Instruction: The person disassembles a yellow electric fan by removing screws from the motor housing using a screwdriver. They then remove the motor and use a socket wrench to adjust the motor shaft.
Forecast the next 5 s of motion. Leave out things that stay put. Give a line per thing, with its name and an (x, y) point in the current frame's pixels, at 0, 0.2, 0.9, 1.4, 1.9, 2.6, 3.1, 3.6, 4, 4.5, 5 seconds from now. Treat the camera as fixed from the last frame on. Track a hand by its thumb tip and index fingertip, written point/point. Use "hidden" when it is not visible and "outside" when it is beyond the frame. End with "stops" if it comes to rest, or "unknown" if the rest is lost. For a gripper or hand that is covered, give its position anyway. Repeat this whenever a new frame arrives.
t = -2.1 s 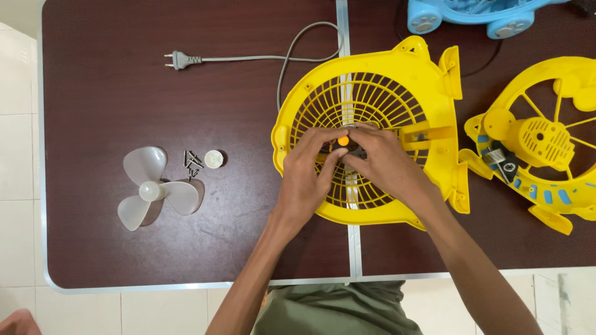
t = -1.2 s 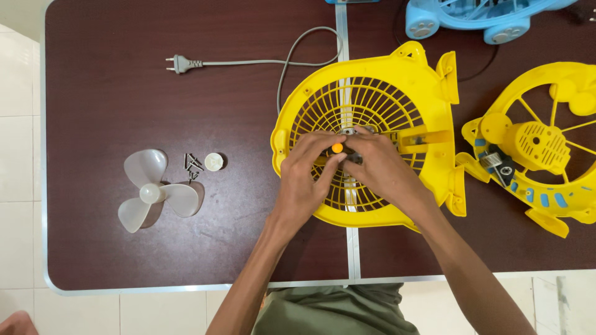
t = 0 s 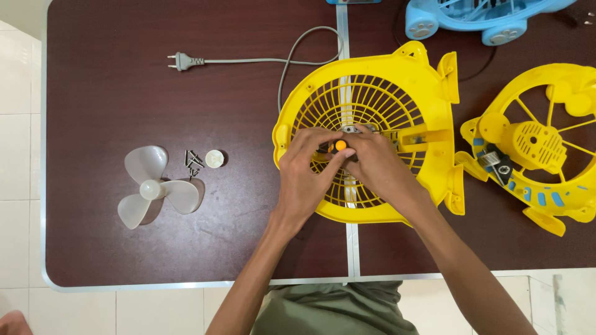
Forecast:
black and orange screwdriver: (340, 146) (340, 145) (343, 145) (336, 123) (330, 128) (327, 134) (319, 137) (316, 135) (316, 135) (314, 131) (314, 129)
left hand: (348, 152)/(338, 135) (348, 152)/(334, 140) (350, 153)/(340, 136) (311, 142)/(318, 123) (297, 149)/(305, 111) (299, 149)/(305, 115) (311, 143)/(311, 123) (320, 141)/(316, 124) (315, 141)/(318, 120) (319, 136)/(303, 125) (313, 136)/(309, 120)
right hand: (341, 161)/(334, 149) (345, 162)/(334, 147) (345, 163)/(341, 145) (326, 138)/(330, 120) (318, 143)/(323, 128) (317, 147)/(321, 134) (322, 149)/(316, 129) (320, 149)/(317, 133) (318, 146)/(316, 130) (318, 147)/(317, 128) (321, 146)/(324, 134)

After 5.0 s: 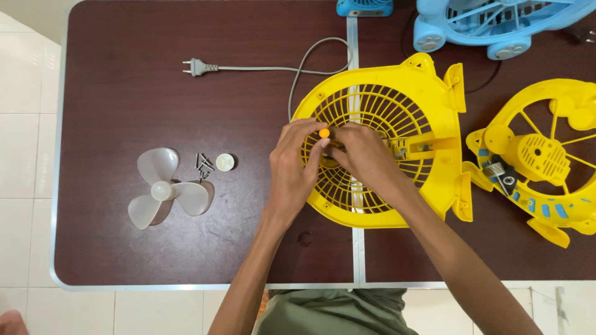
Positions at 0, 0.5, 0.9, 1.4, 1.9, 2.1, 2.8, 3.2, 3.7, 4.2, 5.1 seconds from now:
black and orange screwdriver: (325, 134) (326, 132) (327, 130) (324, 134) (331, 133) (331, 132) (381, 128) (374, 141) (374, 144) (368, 143) (322, 142)
left hand: (325, 140)/(322, 125) (336, 135)/(317, 131) (331, 137)/(324, 122) (336, 133)/(317, 129) (339, 134)/(331, 126) (341, 133)/(325, 127) (352, 144)/(353, 128) (354, 169)/(357, 128) (353, 167)/(354, 132) (345, 166)/(348, 136) (295, 141)/(296, 131)
right hand: (331, 151)/(333, 140) (337, 153)/(326, 145) (330, 148)/(334, 142) (333, 154)/(325, 147) (328, 147)/(329, 141) (331, 150)/(327, 145) (391, 139)/(386, 123) (384, 164)/(378, 127) (377, 169)/(379, 127) (371, 173)/(373, 131) (312, 152)/(317, 134)

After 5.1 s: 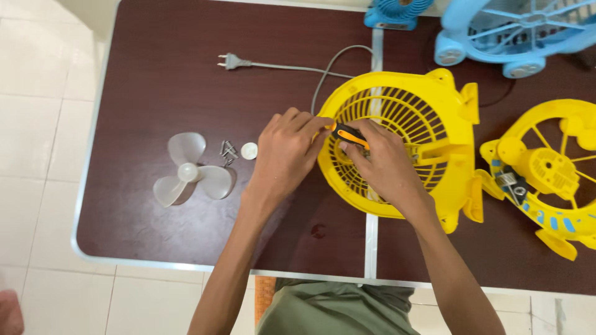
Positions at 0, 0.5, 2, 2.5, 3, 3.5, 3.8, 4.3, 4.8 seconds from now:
black and orange screwdriver: (351, 136) (345, 134) (551, 195) (572, 194) (556, 186) (465, 163) (402, 151) (394, 151) (429, 149)
metal motor stator with coil: hidden hidden (386, 149) (386, 149) (386, 149) (386, 149) (380, 153) (381, 155) (400, 143)
black motor bearing bracket: (519, 192) (519, 192) (531, 189) (542, 179) (522, 167) (436, 144) (379, 141) (370, 136) (392, 144)
left hand: (328, 133)/(329, 123) (318, 137)/(318, 129) (522, 188)/(525, 179) (535, 182)/(546, 160) (513, 177)/(525, 164) (448, 144)/(454, 127) (388, 129)/(389, 113) (373, 135)/(376, 117) (393, 138)/(391, 121)
right hand: (341, 144)/(346, 129) (336, 143)/(338, 125) (537, 189)/(551, 188) (550, 186)/(558, 184) (522, 175)/(541, 169) (449, 167)/(452, 146) (392, 173)/(395, 138) (385, 177)/(389, 134) (406, 169)/(419, 122)

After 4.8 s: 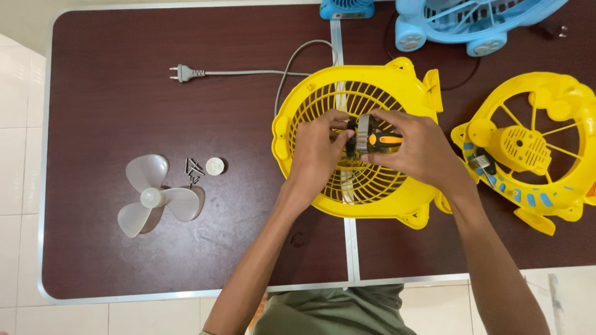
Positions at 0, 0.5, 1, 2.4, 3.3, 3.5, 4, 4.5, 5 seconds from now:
black and orange screwdriver: (386, 140) (400, 139) (401, 141) (404, 143) (397, 139) (384, 148) (359, 151) (367, 141) (361, 148)
metal motor stator with coil: (364, 134) (375, 129) (375, 129) (382, 131) (373, 132) (362, 138) (345, 141) (348, 132) (347, 132)
black motor bearing bracket: (351, 138) (363, 132) (363, 131) (371, 132) (363, 130) (352, 135) (346, 133) (341, 130) (341, 130)
left hand: (350, 132)/(347, 115) (362, 152)/(363, 114) (359, 140)/(357, 112) (368, 137)/(366, 121) (370, 127)/(359, 112) (367, 142)/(352, 118) (340, 144)/(340, 124) (338, 128)/(334, 115) (335, 129)/(334, 116)
right hand: (366, 163)/(374, 113) (372, 158)/(383, 110) (371, 160)/(380, 108) (375, 162)/(379, 111) (371, 160)/(377, 112) (363, 166)/(368, 119) (353, 169)/(348, 120) (350, 159)/(353, 111) (363, 159)/(355, 108)

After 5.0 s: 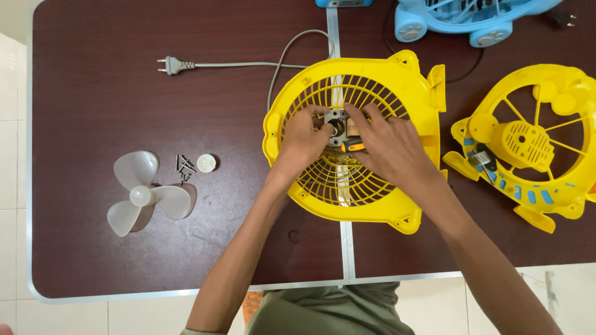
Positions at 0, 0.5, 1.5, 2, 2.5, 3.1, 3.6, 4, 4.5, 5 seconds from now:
black and orange screwdriver: (355, 146) (352, 154) (358, 153) (367, 147) (449, 140) (509, 162) (494, 161) (516, 157) (401, 142) (363, 137)
metal motor stator with coil: (342, 128) (342, 136) (347, 142) (351, 140) (354, 138) (361, 139) (368, 139) (363, 135) (352, 142) (349, 146)
black motor bearing bracket: (335, 128) (338, 136) (342, 141) (345, 139) (346, 136) (357, 139) (367, 141) (357, 141) (346, 141) hidden
silver motor rotor with shaft: (481, 158) (481, 158) (481, 158) (481, 158) (487, 157) (494, 155) (486, 152) (499, 143) (387, 138) (346, 137)
left hand: (329, 126)/(327, 112) (330, 135)/(331, 121) (333, 139)/(333, 122) (335, 137)/(336, 124) (344, 137)/(339, 120) (403, 126)/(397, 105) (434, 143)/(430, 126) (423, 140)/(421, 122) (332, 133)/(328, 126) (336, 144)/(331, 134)
right hand: (357, 158)/(349, 105) (355, 166)/(356, 116) (359, 167)/(356, 119) (372, 160)/(365, 116) (437, 147)/(440, 115) (491, 159)/(505, 151) (479, 162)/(496, 152) (489, 153)/(502, 139) (407, 156)/(391, 122) (371, 149)/(360, 126)

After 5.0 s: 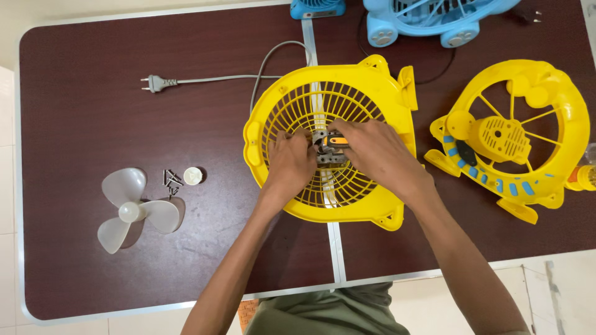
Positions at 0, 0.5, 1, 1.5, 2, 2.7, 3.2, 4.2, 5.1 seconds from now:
black and orange screwdriver: (338, 140) (351, 142) (353, 145) (338, 155) (351, 149) (361, 148) stops
yellow fan housing with round grille: (332, 143) (332, 143) (332, 143) (332, 143) (344, 145) (353, 143) stops
metal motor stator with coil: (328, 150) (333, 153) (336, 152) (333, 151) (341, 146) (351, 143) stops
black motor bearing bracket: hidden hidden hidden hidden (330, 149) (338, 144) (341, 144) stops
silver motor rotor with shaft: (321, 141) (333, 144) (336, 146) hidden hidden hidden hidden hidden hidden
left hand: (315, 149)/(311, 140) (318, 147)/(318, 137) (328, 149)/(322, 136) (321, 147)/(323, 134) (323, 154)/(323, 150) (340, 157)/(328, 145) (339, 153)/(333, 134) (335, 150)/(342, 150) (330, 149)/(340, 146)
right hand: (347, 151)/(335, 130) (347, 155)/(345, 136) (347, 158)/(342, 138) (334, 173)/(331, 128) (342, 170)/(338, 125) (353, 170)/(347, 125) (350, 171)/(348, 124) stops

